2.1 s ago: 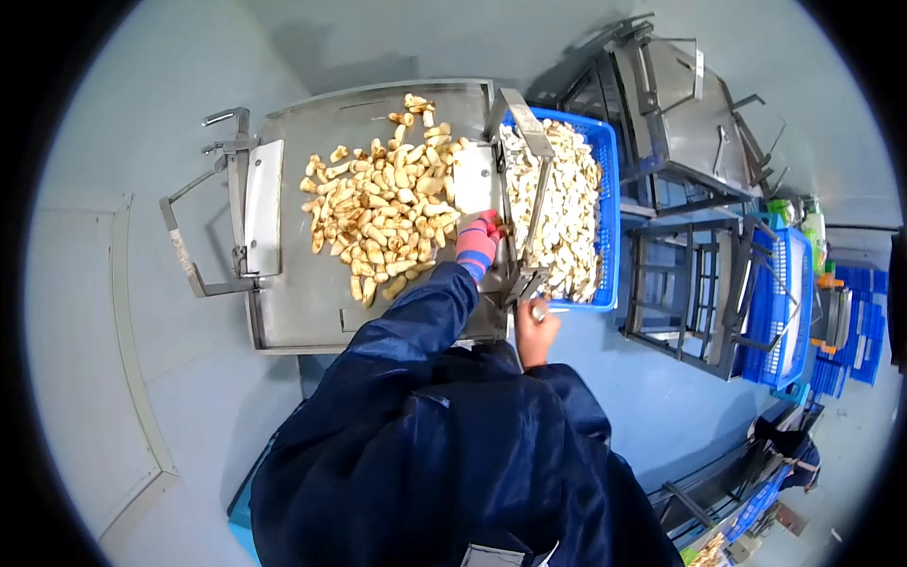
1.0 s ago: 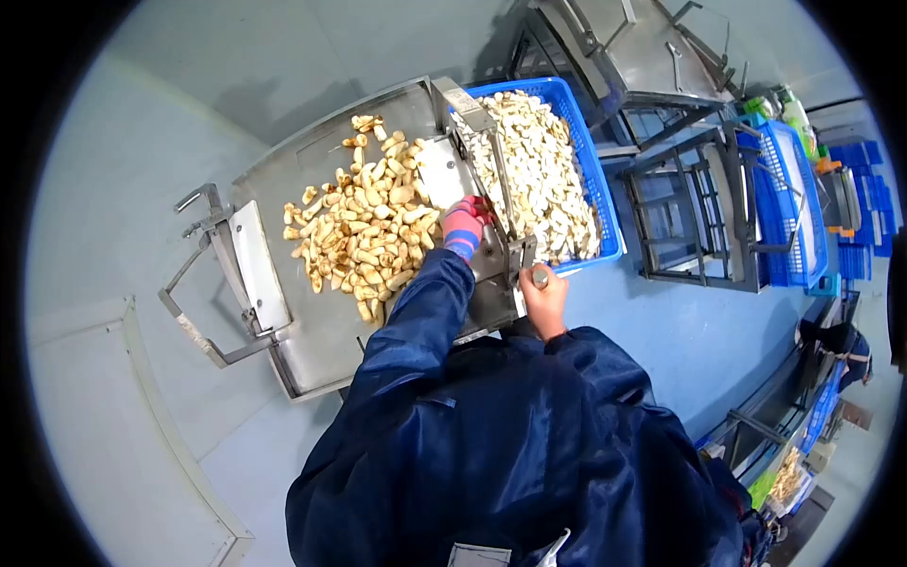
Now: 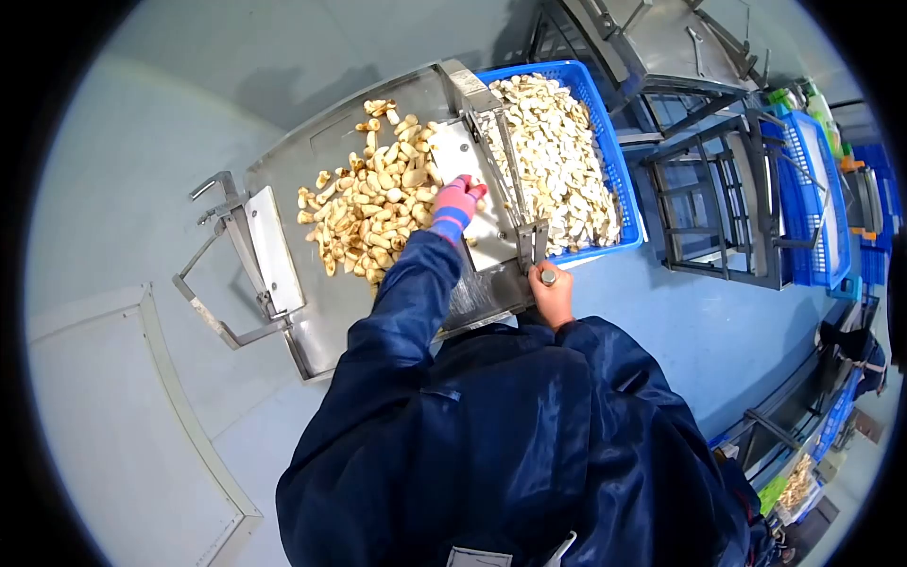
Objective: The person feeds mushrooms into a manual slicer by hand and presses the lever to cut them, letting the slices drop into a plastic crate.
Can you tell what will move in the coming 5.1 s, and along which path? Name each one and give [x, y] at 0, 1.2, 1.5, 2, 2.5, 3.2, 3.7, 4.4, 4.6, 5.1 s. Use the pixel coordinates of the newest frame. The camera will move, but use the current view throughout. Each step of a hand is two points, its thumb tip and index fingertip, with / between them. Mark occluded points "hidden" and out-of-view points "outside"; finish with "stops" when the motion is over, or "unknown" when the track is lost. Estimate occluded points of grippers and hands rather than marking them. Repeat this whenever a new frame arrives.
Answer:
small king oyster mushroom: [479, 204] [500, 200] [498, 196] [500, 197] hidden hidden hidden hidden hidden hidden
small king oyster mushroom: hidden hidden hidden hidden hidden [480, 187] [495, 198] [500, 199] hidden hidden
left hand: [483, 187]/[471, 182] [495, 202]/[494, 187] [494, 199]/[497, 193] [499, 202]/[496, 193] [498, 201]/[498, 194] [487, 192]/[469, 190] [494, 199]/[486, 191] [497, 199]/[493, 191] [488, 199]/[484, 191] [489, 201]/[487, 184]

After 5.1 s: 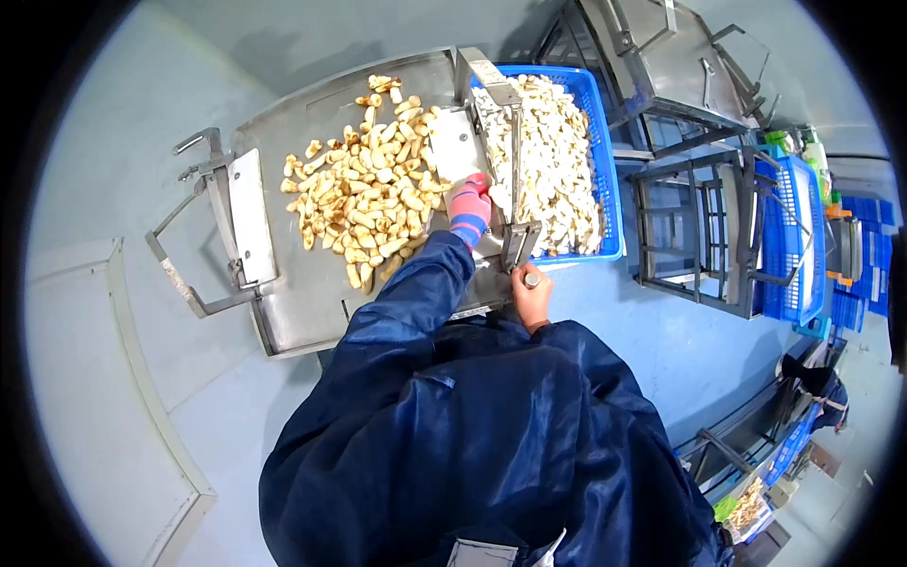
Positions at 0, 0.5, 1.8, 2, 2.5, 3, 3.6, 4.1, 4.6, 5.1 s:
left hand: [480, 194]/[481, 177] [460, 184]/[467, 164] [487, 204]/[483, 182] [487, 208]/[484, 186] [489, 206]/[484, 183] [487, 205]/[483, 182] [478, 197]/[478, 182] [487, 175]/[492, 161] [480, 199]/[467, 190] [487, 199]/[481, 192]

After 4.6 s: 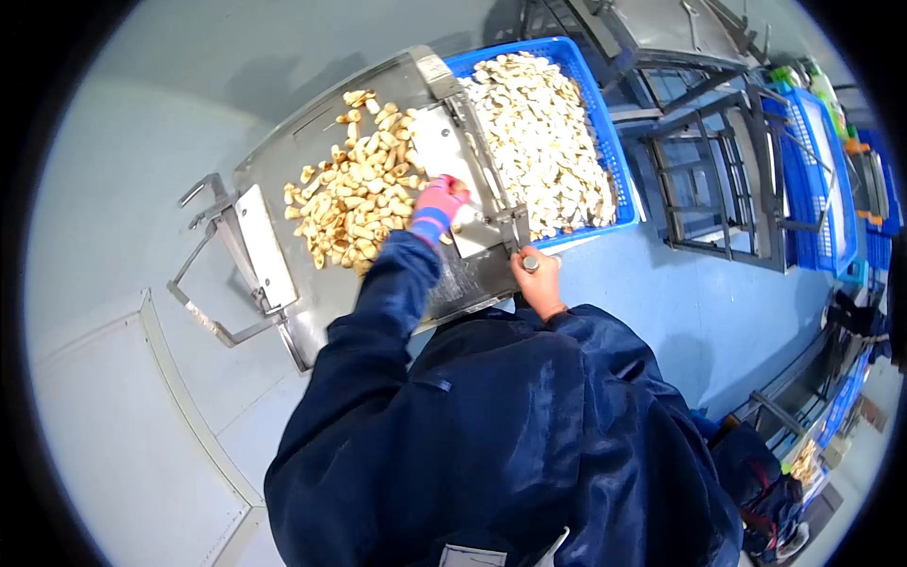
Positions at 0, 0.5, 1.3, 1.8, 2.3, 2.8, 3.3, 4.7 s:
steel slicer lever with blade and handle: [489, 162] [493, 160] [500, 160] stops
small king oyster mushroom: [459, 187] [480, 186] [484, 181] hidden hidden hidden hidden hidden
left hand: [469, 191]/[456, 185] [479, 189]/[473, 183] [481, 191]/[477, 182] [478, 189]/[479, 182] [413, 157]/[416, 149] [467, 186]/[455, 173] [484, 199]/[468, 181] [484, 198]/[480, 178]

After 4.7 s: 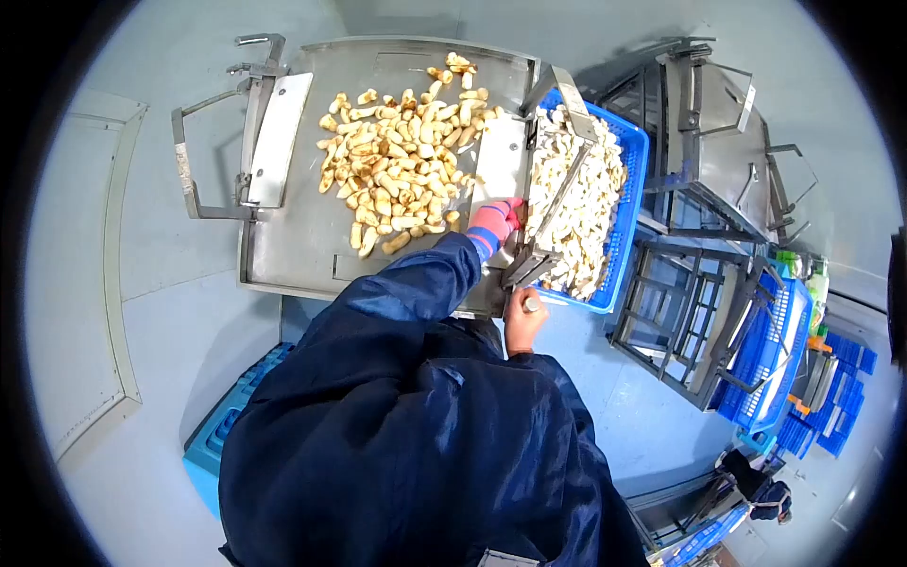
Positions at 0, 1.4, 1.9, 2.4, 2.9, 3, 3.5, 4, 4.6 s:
small king oyster mushroom: hidden [468, 233] [516, 203] [520, 209] [521, 209] [520, 209] hidden hidden hidden
left hand: [513, 223]/[520, 204] [449, 229]/[460, 221] [518, 208]/[510, 196] [514, 212]/[517, 196] [515, 219]/[519, 200] [514, 217]/[519, 197] [521, 211]/[517, 197] [483, 222]/[475, 198] [517, 215]/[513, 200]

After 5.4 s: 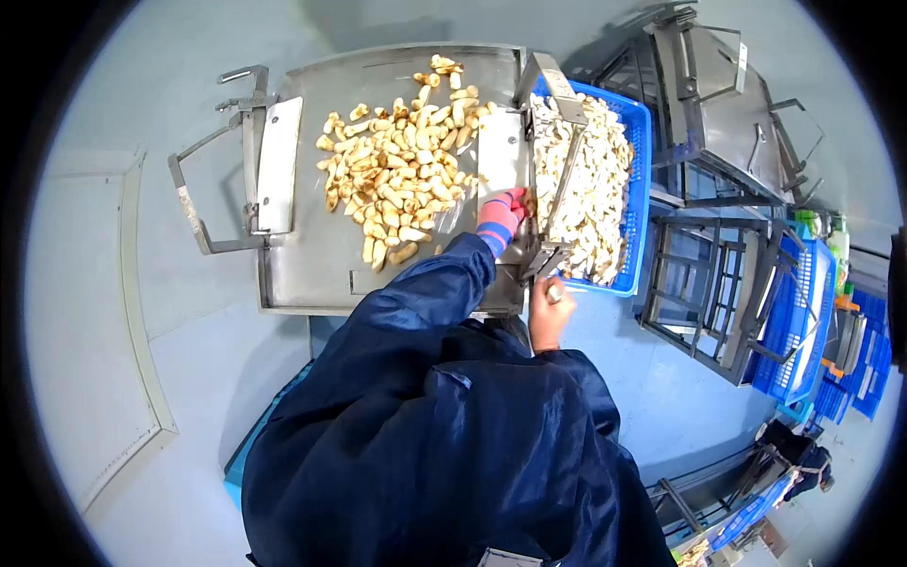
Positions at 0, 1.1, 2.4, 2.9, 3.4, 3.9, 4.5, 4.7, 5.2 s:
left hand: [522, 214]/[523, 194] [527, 207]/[533, 195] [519, 208]/[521, 188] [524, 207]/[526, 185] [521, 208]/[524, 189] [524, 204]/[531, 187] [521, 188]/[514, 191] [522, 207]/[518, 187] [525, 211]/[526, 187]

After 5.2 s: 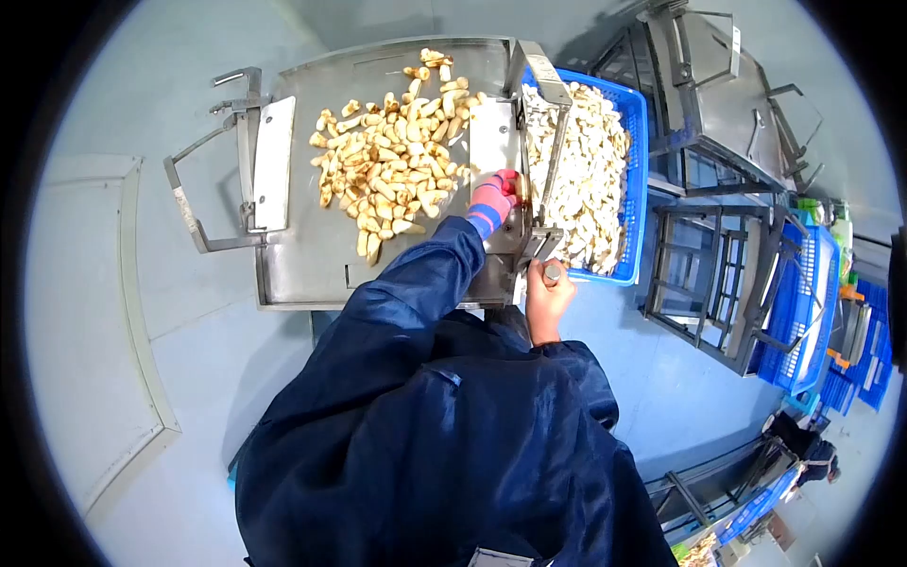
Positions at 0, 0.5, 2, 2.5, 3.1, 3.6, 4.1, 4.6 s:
small king oyster mushroom: hidden hidden [435, 150] [520, 187] [520, 187] [520, 190] [519, 190] hidden
left hand: [518, 199]/[518, 175] [517, 196]/[519, 175] [437, 172]/[436, 156] [519, 196]/[512, 178] [515, 200]/[514, 180] [511, 198]/[517, 181] [512, 196]/[514, 176] [512, 142]/[510, 128]

